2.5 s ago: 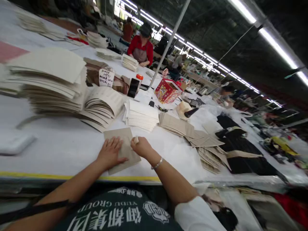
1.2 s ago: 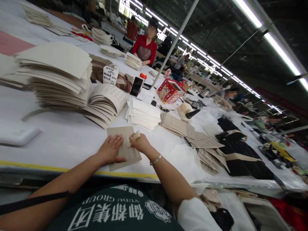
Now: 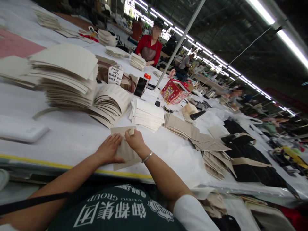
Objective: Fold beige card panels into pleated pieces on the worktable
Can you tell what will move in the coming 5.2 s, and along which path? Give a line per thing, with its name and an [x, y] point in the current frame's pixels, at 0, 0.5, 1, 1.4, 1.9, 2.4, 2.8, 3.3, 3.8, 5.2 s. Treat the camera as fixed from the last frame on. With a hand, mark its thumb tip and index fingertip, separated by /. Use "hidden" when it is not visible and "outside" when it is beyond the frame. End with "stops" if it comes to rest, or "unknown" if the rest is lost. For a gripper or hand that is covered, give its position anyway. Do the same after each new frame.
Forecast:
beige ribbed card panel: [125, 148] [125, 148] [126, 148] [126, 148] [127, 149] [128, 149] [130, 152] [142, 143] [187, 119] [181, 120]
cream bone folder tool: [131, 132] [130, 135] [131, 131] [127, 155] [125, 154] [126, 157] [160, 171] [166, 163] hidden [152, 137]
left hand: [123, 162]/[122, 138] [117, 163]/[120, 138] [115, 163]/[118, 137] [114, 161]/[117, 137] [111, 157]/[117, 134] [110, 143]/[117, 135] [117, 156]/[120, 147] unknown
right hand: [128, 133]/[127, 136] [126, 135]/[125, 141] [125, 134]/[123, 138] [122, 156]/[123, 161] [121, 158]/[120, 163] [119, 159]/[119, 165] [158, 160]/[155, 163] [157, 153]/[157, 156] [194, 131]/[195, 132] [151, 141]/[151, 138]

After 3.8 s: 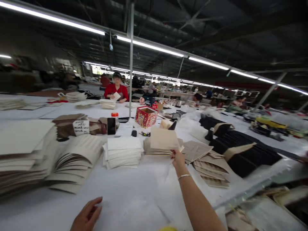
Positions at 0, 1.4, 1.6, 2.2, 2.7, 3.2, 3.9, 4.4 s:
cream bone folder tool: hidden [134, 179] [143, 174] [147, 179] [151, 184] stops
cream card with raised strips: [79, 148] hidden [99, 192] [107, 210] [105, 224] stops
beige sheet with white backing: [124, 143] [124, 143] [124, 143] [124, 143] [122, 141] [119, 160] [122, 168] [122, 184]
right hand: [174, 148]/[175, 149] [136, 183]/[136, 179] [141, 176]/[141, 178] [135, 166]/[135, 161] [134, 145]/[133, 146] [132, 168]/[129, 167] [143, 175]/[139, 174] [107, 211]/[109, 214]

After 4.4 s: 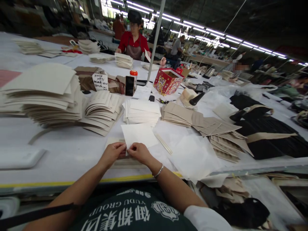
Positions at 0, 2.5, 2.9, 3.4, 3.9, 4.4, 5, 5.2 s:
beige sheet with white backing: [139, 136] [134, 153] [130, 156] [126, 154] [128, 149] stops
left hand: [129, 145]/[128, 146] [122, 134]/[118, 133] [117, 157]/[118, 151] [115, 152]/[116, 145] [117, 148]/[114, 146] stops
right hand: [127, 151]/[129, 153] [161, 151]/[158, 149] [146, 154]/[145, 147] [144, 157]/[142, 157] [145, 158]/[145, 156] stops

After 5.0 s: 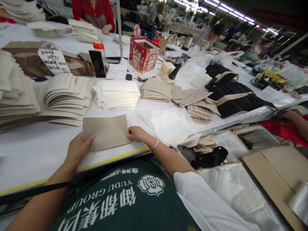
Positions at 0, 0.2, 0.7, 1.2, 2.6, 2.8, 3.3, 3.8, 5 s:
left hand: [95, 136]/[92, 135] [94, 137]/[92, 135] [92, 144]/[90, 140] [89, 148]/[89, 144] [117, 148]/[123, 145] [124, 146]/[128, 143] [127, 144]/[128, 144] [127, 139]/[125, 142] [127, 141]/[127, 140]
right hand: [129, 137]/[129, 136] [129, 137]/[129, 136] [129, 138]/[129, 137] [129, 139]/[129, 138] [128, 135]/[129, 137] [128, 134]/[130, 137] [128, 131]/[131, 132] [129, 133]/[131, 132] [129, 129]/[129, 130]

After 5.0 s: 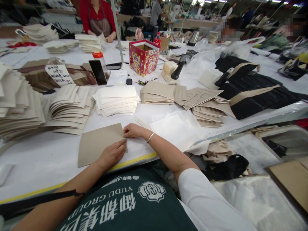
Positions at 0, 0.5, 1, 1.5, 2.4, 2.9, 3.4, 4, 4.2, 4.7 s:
left hand: [124, 150]/[125, 148] [125, 148]/[123, 150] [125, 147]/[124, 146] [126, 147]/[124, 145] [106, 164]/[113, 155] [112, 158]/[113, 155] [111, 158]/[111, 157] [109, 159]/[111, 156] [109, 159]/[112, 157] [101, 161]/[106, 159]
right hand: [126, 136]/[126, 138] [125, 132]/[125, 133] [124, 126]/[124, 129] [124, 125]/[122, 124] [122, 155]/[117, 152] [115, 157]/[118, 156] [116, 156]/[119, 155] [115, 159]/[118, 158] [114, 159]/[116, 158] [118, 154]/[121, 154]

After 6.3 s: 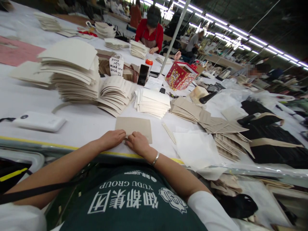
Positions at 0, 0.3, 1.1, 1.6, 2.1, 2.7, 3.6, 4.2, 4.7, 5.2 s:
cream card with raised strips: hidden hidden [126, 138] [132, 129] [134, 126] [134, 126] hidden hidden hidden hidden
beige sheet with white backing: [134, 130] [136, 130] [135, 127] [145, 120] [146, 123] [136, 126] [134, 128] [135, 127] stops
left hand: [123, 138]/[124, 140] [124, 138]/[125, 128] [123, 137]/[117, 122] [124, 141]/[134, 139] [142, 140]/[138, 129] [140, 135]/[138, 135] [134, 143]/[136, 139] [136, 136]/[133, 138] [132, 137]/[128, 136] [131, 138]/[127, 136]
right hand: [127, 141]/[130, 140] [129, 136]/[130, 138] [126, 125]/[128, 130] [154, 119]/[153, 124] [151, 124]/[148, 130] [148, 134]/[147, 135] [145, 139]/[148, 136] [140, 138]/[143, 136] [140, 139]/[144, 136] [133, 139]/[138, 135]

